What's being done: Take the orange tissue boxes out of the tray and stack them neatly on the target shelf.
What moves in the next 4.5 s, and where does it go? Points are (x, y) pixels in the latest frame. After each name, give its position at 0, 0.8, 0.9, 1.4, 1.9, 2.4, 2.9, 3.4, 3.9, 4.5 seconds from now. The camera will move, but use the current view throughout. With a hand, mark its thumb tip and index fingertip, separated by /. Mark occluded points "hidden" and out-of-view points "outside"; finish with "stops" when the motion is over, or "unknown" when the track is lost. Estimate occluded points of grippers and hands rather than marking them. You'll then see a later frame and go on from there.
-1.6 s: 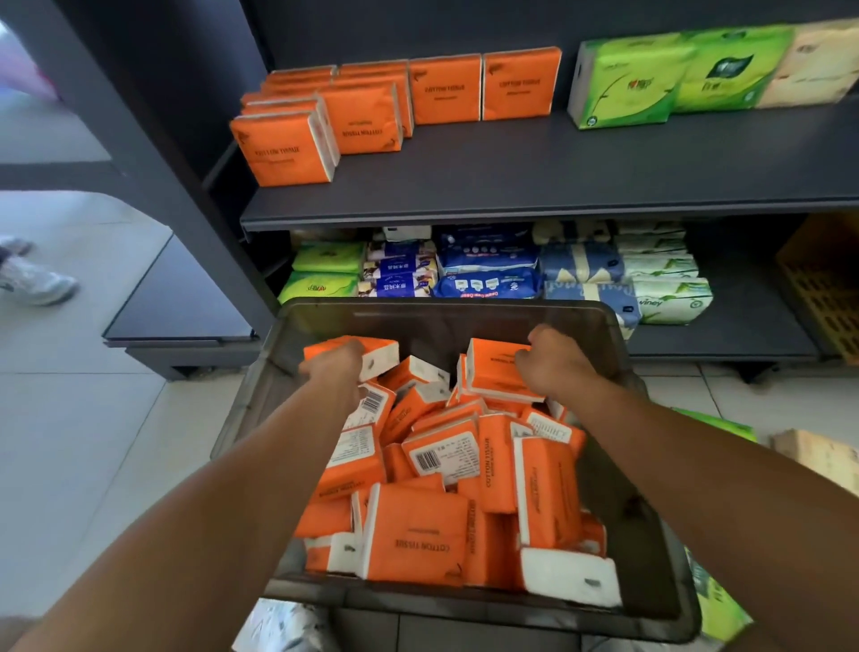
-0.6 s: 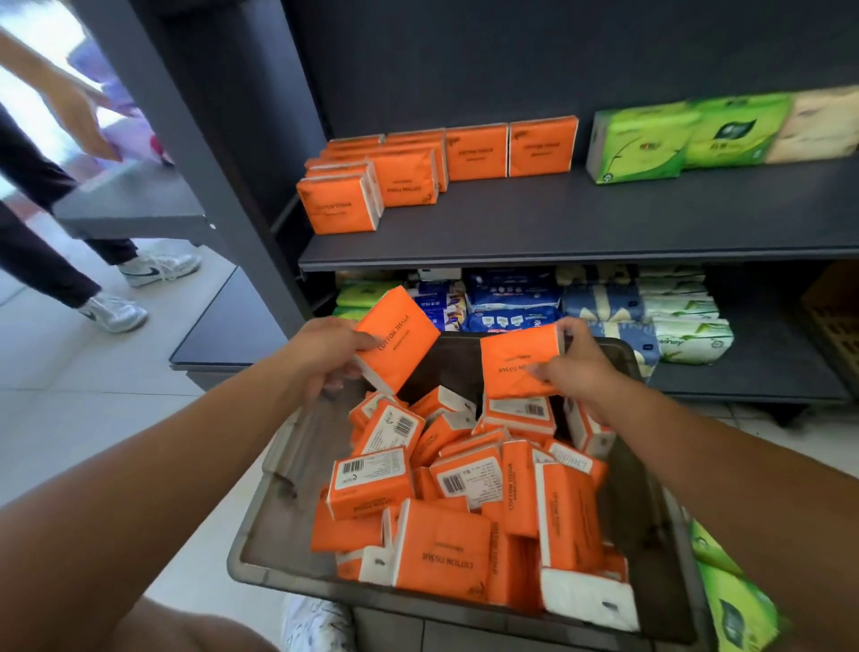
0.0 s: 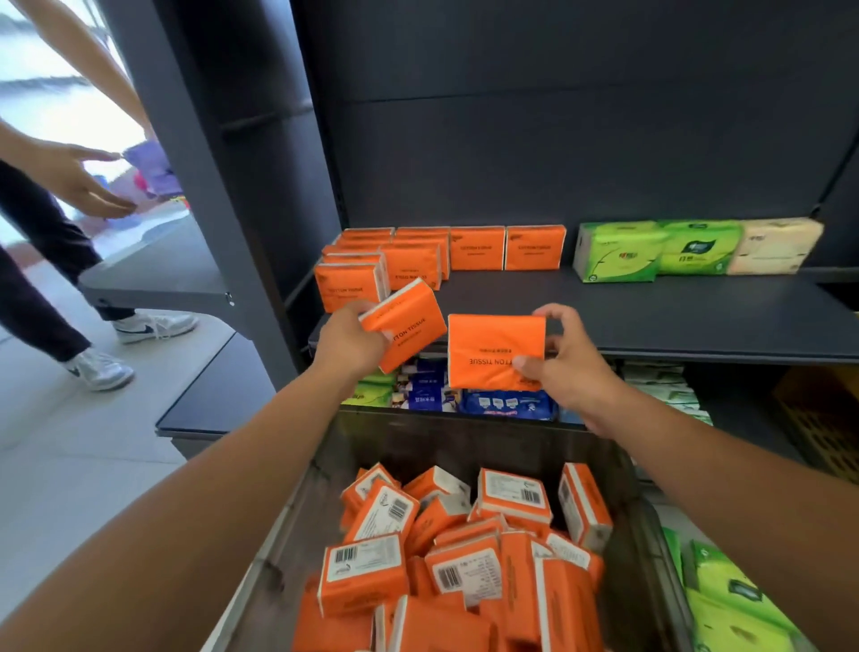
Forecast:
orange tissue pack: (405, 324) (426, 262) (425, 264) (413, 259) stops
orange tissue pack: (495, 352) (460, 294) (459, 293) (443, 292) (412, 285) stops
orange tissue pack: (362, 574) (362, 574) (362, 574) (362, 574) (362, 574) (362, 574) (362, 574) (362, 574) (362, 574) (384, 485)
left hand: (389, 330)/(382, 309) (403, 256)/(411, 239) (401, 256)/(409, 238) (392, 252)/(406, 235) (348, 242)/(371, 231) (368, 269)/(372, 253) (390, 359)/(382, 331) (382, 547)/(380, 487) (343, 621)/(352, 544) (361, 481)/(346, 471)
right hand: (511, 358)/(529, 315) (477, 295)/(485, 257) (475, 295)/(484, 257) (456, 295)/(466, 260) (426, 290)/(434, 257) (443, 300)/(452, 261) (479, 350)/(479, 312) (515, 443)/(515, 409) (502, 511)/(493, 468) (453, 617)/(446, 561)

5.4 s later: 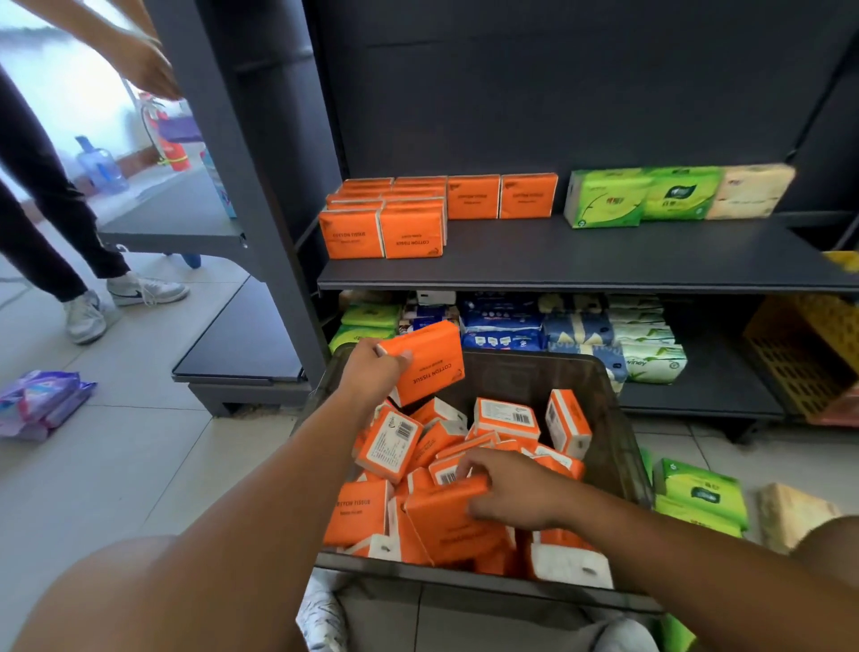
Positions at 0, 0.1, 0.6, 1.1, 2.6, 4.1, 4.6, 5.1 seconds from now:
orange tissue pack: (424, 362) (427, 348) (425, 280) (464, 183) (470, 189) stops
orange tissue pack: (454, 519) (461, 499) (498, 316) (507, 243) (471, 208) (467, 215) stops
orange tissue pack: (389, 444) (389, 444) (389, 444) (389, 444) (389, 444) (389, 444) (397, 428) (378, 408)
left hand: (405, 348)/(389, 343) (409, 333)/(395, 331) (412, 262)/(396, 240) (454, 179)/(448, 161) (429, 159)/(439, 148) (406, 431)/(415, 409) (389, 469)/(416, 434) (368, 439)/(387, 412)
right hand: (465, 504)/(454, 475) (469, 477)/(461, 450) (527, 289)/(524, 278) (526, 235)/(535, 214) (485, 201)/(492, 183) (508, 329)/(506, 307) (495, 375)/(491, 361) (487, 409)/(478, 398)

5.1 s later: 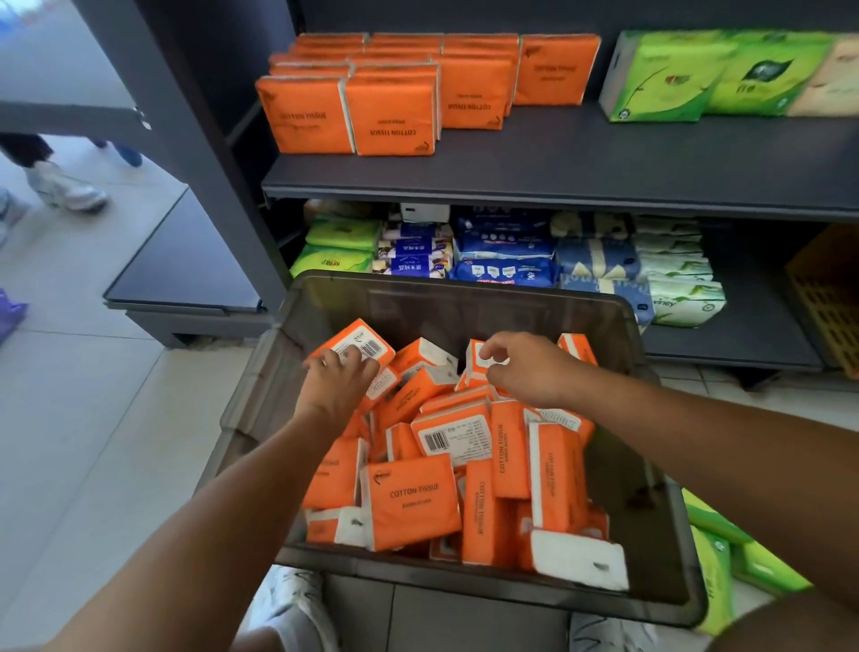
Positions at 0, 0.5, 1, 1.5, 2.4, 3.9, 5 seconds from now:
orange tissue pack: (352, 350) (350, 364) (365, 295) (349, 233) (376, 67) (454, 86) (482, 72)
orange tissue pack: (411, 500) (411, 500) (410, 511) (410, 513) (520, 86) (523, 103) (477, 118)
left hand: (338, 390)/(362, 358) (332, 322)/(338, 316) (297, 251)/(320, 247) (286, 224)/(295, 212) (317, 61)/(326, 35) (433, 54)/(457, 39) (412, 90)/(433, 64)
right hand: (486, 365)/(475, 349) (445, 436)/(428, 402) (446, 505)/(420, 447) (445, 520)/(433, 473) (550, 66)/outside (552, 97)/(573, 48) (516, 102)/(542, 57)

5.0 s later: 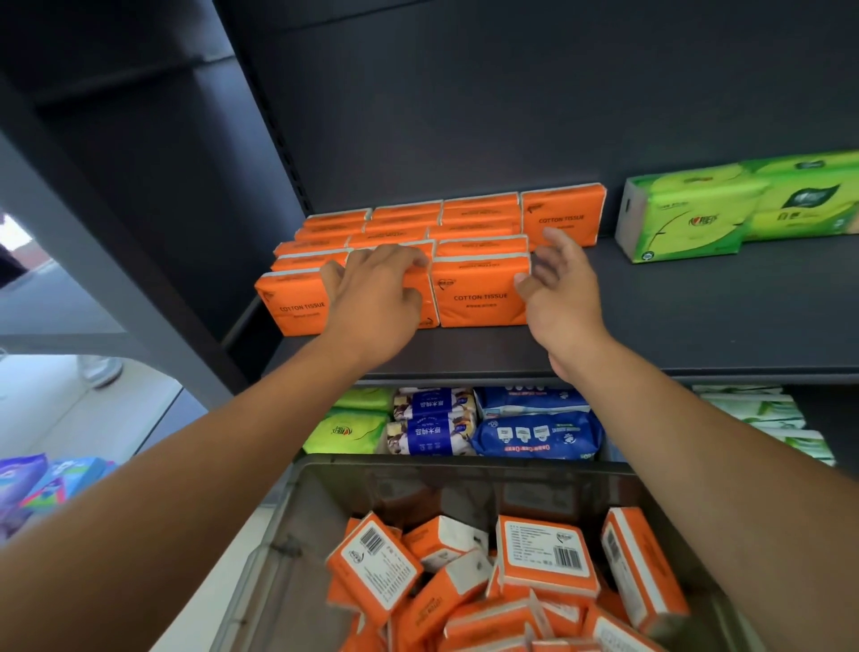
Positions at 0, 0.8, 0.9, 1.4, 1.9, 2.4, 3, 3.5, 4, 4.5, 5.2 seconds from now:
orange tissue pack: outside outside outside outside outside outside outside outside (322, 639) (305, 595) (286, 553)
orange tissue pack: outside outside outside outside outside outside outside outside outside outside (449, 528)
left hand: (404, 286)/(425, 255) (420, 474)/(423, 426) (413, 495)/(416, 447) outside/(361, 582) (329, 642)/(340, 580) (388, 648)/(398, 596) outside outside/(336, 588) (306, 637)/(317, 543) (292, 598)/(288, 514) (267, 556)/(239, 492)
right hand: (521, 279)/(542, 231) (593, 467)/(574, 396) (593, 512)/(562, 436) (618, 632)/(580, 542) (529, 642)/(503, 566) (535, 578)/(517, 529) (522, 598)/(505, 576) (505, 650)/(484, 610) outside/(491, 620) outside/(458, 643) (491, 503)/(509, 471)

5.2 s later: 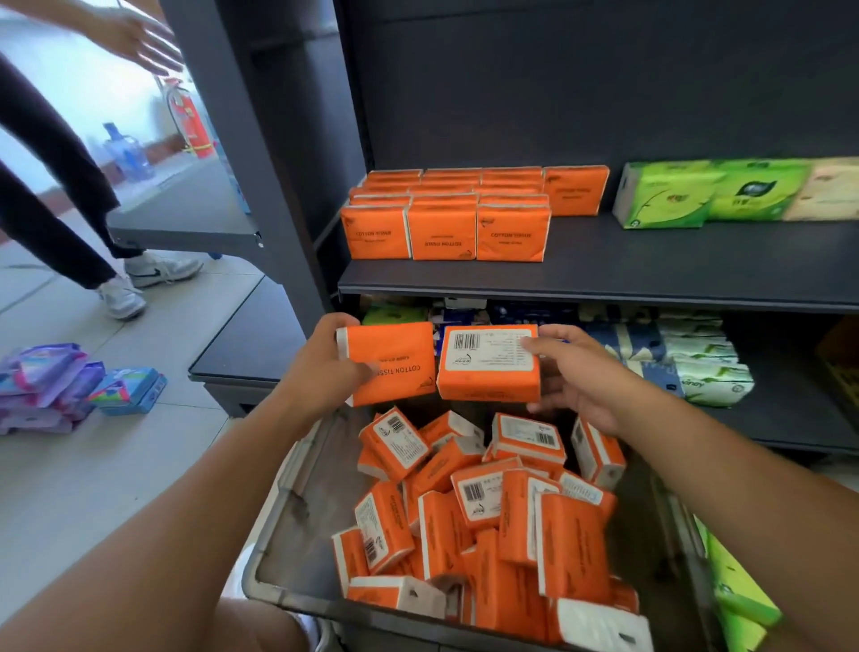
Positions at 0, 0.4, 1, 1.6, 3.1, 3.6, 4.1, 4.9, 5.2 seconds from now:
orange tissue pack: (388, 362) (385, 364) (387, 359) (415, 325) (569, 191) (578, 180) stops
orange tissue pack: (489, 362) (507, 331) (534, 329) (571, 254) (610, 208) (582, 208) (575, 208) (582, 212) (582, 212)
left hand: (375, 363)/(358, 324) (372, 362)/(356, 325) (376, 358)/(358, 322) (405, 331)/(385, 297) (556, 184)/(563, 163) (513, 151)/(519, 137) (505, 174)/(512, 160) (456, 357)/(456, 344) (448, 444)/(449, 429)
right hand: (519, 341)/(529, 332) (557, 333)/(535, 314) (556, 316)/(546, 317) (609, 234)/(623, 196) (633, 205)/(642, 180) (607, 205)/(616, 181) (600, 212)/(615, 186) (593, 342)/(586, 320) (591, 404)/(581, 383)

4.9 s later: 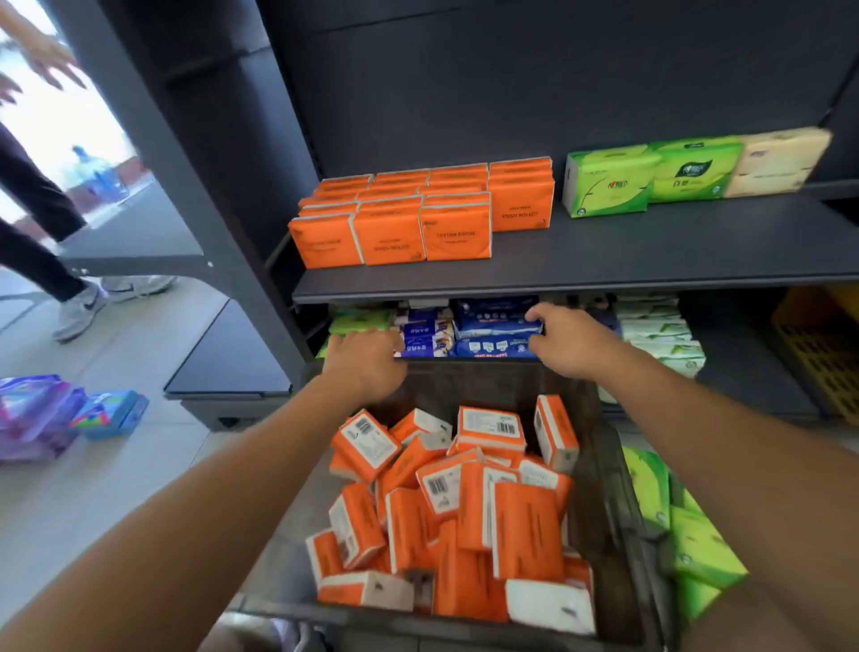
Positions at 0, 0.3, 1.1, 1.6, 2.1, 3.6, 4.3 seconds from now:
orange tissue pack: (409, 528) (409, 528) (405, 507) (360, 432) (372, 386) (534, 163) (531, 199)
orange tissue pack: (526, 531) (526, 531) (526, 531) (524, 536) (495, 510) (569, 235) (566, 230)
left hand: (400, 360)/(403, 347) (398, 445)/(402, 430) (408, 524)/(384, 490) (343, 412)/(351, 395) (342, 371)/(345, 355) (513, 175)/(503, 158) (503, 199)/(508, 179)
right hand: (530, 335)/(526, 313) (531, 395)/(524, 374) (497, 410)/(489, 398) (515, 531)/(480, 479) (491, 497)/(479, 457) (600, 220)/(609, 187) (592, 222)/(612, 191)

